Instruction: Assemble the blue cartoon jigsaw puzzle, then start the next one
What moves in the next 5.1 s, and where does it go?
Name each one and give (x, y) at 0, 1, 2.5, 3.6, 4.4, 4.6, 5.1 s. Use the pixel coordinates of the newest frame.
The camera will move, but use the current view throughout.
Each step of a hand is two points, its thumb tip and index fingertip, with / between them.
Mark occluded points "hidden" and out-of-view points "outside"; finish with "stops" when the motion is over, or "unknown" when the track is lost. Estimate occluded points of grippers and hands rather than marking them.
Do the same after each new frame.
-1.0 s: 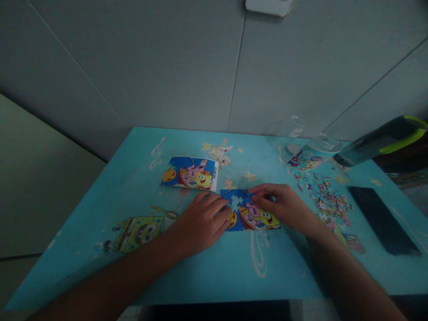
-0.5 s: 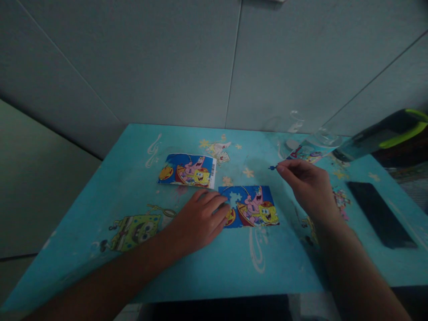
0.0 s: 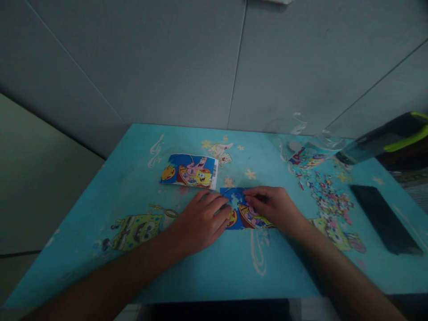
small blue jigsaw piece: (243, 194) (252, 185) (241, 199) (244, 194) (244, 193) (246, 191) (247, 190)
right hand: (248, 199)/(242, 196) (261, 186)/(255, 184) (248, 201)/(242, 200) (249, 199)/(244, 197) (249, 198)/(243, 194) (250, 195)/(245, 192) (251, 192)/(247, 192)

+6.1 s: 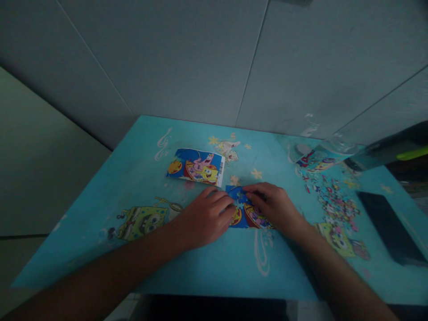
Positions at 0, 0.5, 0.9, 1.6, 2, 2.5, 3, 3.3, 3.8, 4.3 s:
right hand: (249, 195)/(242, 191) (247, 197)/(242, 194) (244, 201)/(238, 199) (244, 201)/(239, 197) (241, 202)/(238, 192) (245, 199)/(242, 197) (249, 193)/(244, 191) (252, 191)/(249, 188) (244, 195)/(239, 191) (242, 198)/(236, 190)

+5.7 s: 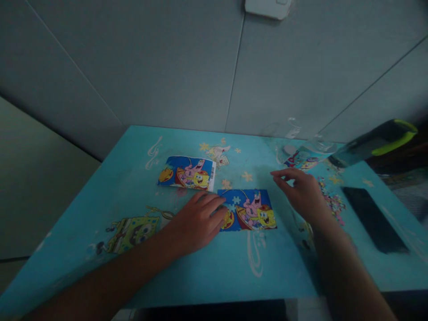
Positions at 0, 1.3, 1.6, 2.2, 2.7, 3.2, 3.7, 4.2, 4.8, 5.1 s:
small blue jigsaw piece: (272, 175) (235, 207) (233, 206) (232, 207) (234, 206) (244, 195) (245, 198) (236, 204) stops
right hand: (276, 179)/(271, 177) (241, 208)/(236, 209) (240, 206)/(234, 207) (235, 213)/(233, 205) (240, 211)/(233, 209) (250, 201)/(242, 195) (251, 202)/(247, 200) (243, 209)/(235, 207) (242, 208)/(233, 201) (239, 209)/(231, 204)

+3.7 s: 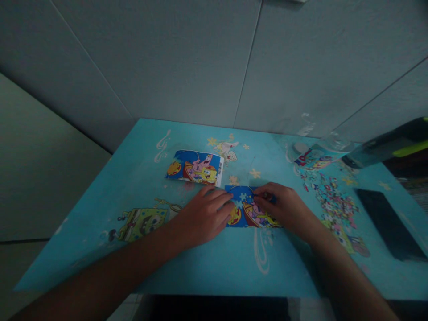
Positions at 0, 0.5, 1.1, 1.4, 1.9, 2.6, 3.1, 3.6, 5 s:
small blue jigsaw piece: (253, 195) (243, 201) (243, 198) (241, 200) (241, 198) (240, 205) (240, 203) (239, 203) hidden
left hand: (231, 215)/(235, 208) (231, 215)/(235, 208) (230, 215)/(235, 209) (230, 215)/(235, 208) (229, 215)/(235, 208) (231, 215)/(236, 207) (229, 216)/(236, 207) (230, 216)/(237, 207) (203, 186)/(207, 165)
right hand: (258, 199)/(255, 197) (250, 205)/(243, 203) (249, 205)/(240, 197) (246, 205)/(239, 200) (248, 203)/(238, 195) (245, 207)/(240, 204) (245, 208)/(239, 204) (244, 208)/(240, 205) (229, 259)/(222, 259)

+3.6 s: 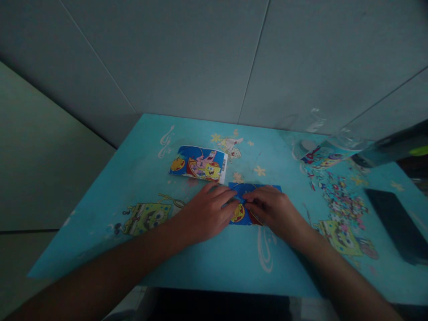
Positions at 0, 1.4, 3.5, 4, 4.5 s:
cartoon reference picture card: (198, 164) (203, 163) (193, 160) (206, 165) (166, 141)
left hand: (233, 213)/(240, 204) (207, 182)/(211, 162) (189, 171)/(188, 166) (207, 180)/(208, 176) (143, 139)/(147, 141)
right hand: (248, 206)/(244, 203) (232, 257)/(225, 256) (242, 215)/(232, 209) (233, 245)/(222, 240) (241, 206)/(236, 194)

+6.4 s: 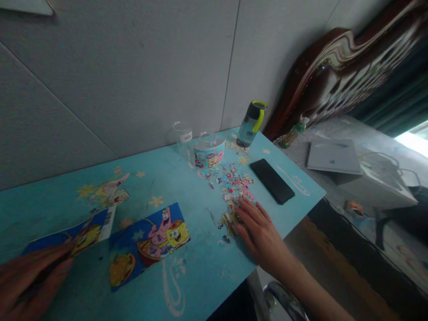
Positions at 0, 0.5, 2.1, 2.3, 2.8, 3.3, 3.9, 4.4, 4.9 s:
cartoon reference picture card: hidden (71, 236) (59, 256) (69, 248) (65, 246) (64, 244) (67, 245) (67, 245) (72, 239)
right hand: (239, 228)/(233, 209) (246, 216)/(240, 199) (237, 206)/(234, 198) (237, 206)/(234, 199) (245, 201)/(241, 199) (244, 202)/(240, 199) (243, 204)/(241, 201) (208, 233)/(197, 213) (174, 262)/(160, 238)

